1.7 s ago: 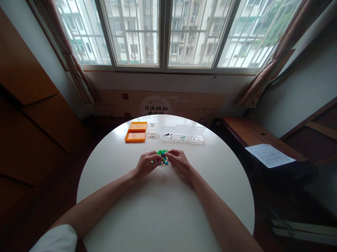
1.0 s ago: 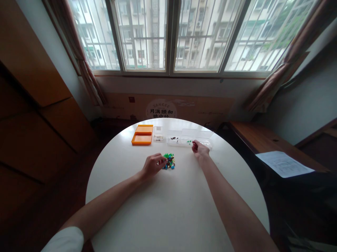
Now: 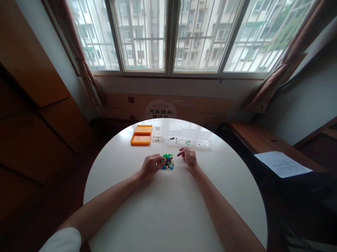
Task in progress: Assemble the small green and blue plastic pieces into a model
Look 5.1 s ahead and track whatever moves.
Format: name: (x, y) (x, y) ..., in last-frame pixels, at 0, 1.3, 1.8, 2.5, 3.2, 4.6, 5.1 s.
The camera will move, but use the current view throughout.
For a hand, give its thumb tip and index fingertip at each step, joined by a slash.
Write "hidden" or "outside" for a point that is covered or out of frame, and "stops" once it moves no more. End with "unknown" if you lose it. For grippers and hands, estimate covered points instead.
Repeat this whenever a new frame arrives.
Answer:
right hand: (183, 147)/(180, 152) (170, 158)/(167, 158) (169, 159)/(166, 157) (171, 158)/(167, 157) (170, 162)/(167, 160) stops

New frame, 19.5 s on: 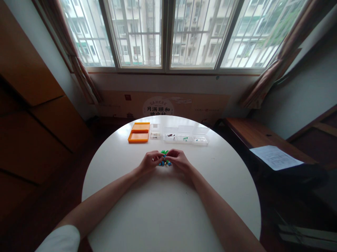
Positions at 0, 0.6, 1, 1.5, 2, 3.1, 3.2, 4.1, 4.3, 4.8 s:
small blue plastic piece: (165, 156) (165, 156) (165, 156) (165, 156) (166, 155) (170, 151) (172, 149) (195, 139) (193, 136) (193, 136)
right hand: (165, 158)/(167, 156) (166, 158)/(166, 156) (167, 156)/(167, 155) (167, 156)/(166, 156) (166, 156)/(166, 157) (172, 152)/(170, 152) (174, 149)/(173, 149) (196, 141)/(199, 138) (196, 142)/(198, 138) (177, 151)/(173, 149)

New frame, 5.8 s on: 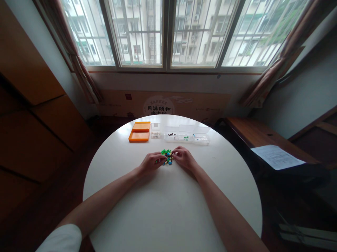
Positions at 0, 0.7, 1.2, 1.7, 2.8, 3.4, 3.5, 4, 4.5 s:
small yellowish plastic piece: hidden hidden hidden hidden hidden (158, 155) (159, 155) (166, 156) (166, 156)
left hand: (165, 160)/(167, 160) (163, 156)/(158, 164) (158, 157)/(154, 165) (158, 154)/(155, 163) (161, 154)/(155, 162) (163, 156)/(164, 155) (164, 156)/(164, 155) (165, 159)/(166, 158) (165, 158)/(166, 158)
right hand: (173, 155)/(171, 154) (174, 151)/(174, 156) (182, 147)/(177, 152) (179, 148)/(176, 145) (173, 155)/(173, 155) (168, 153)/(168, 152) (168, 154)/(167, 152) (168, 156)/(166, 156) (168, 156)/(167, 156)

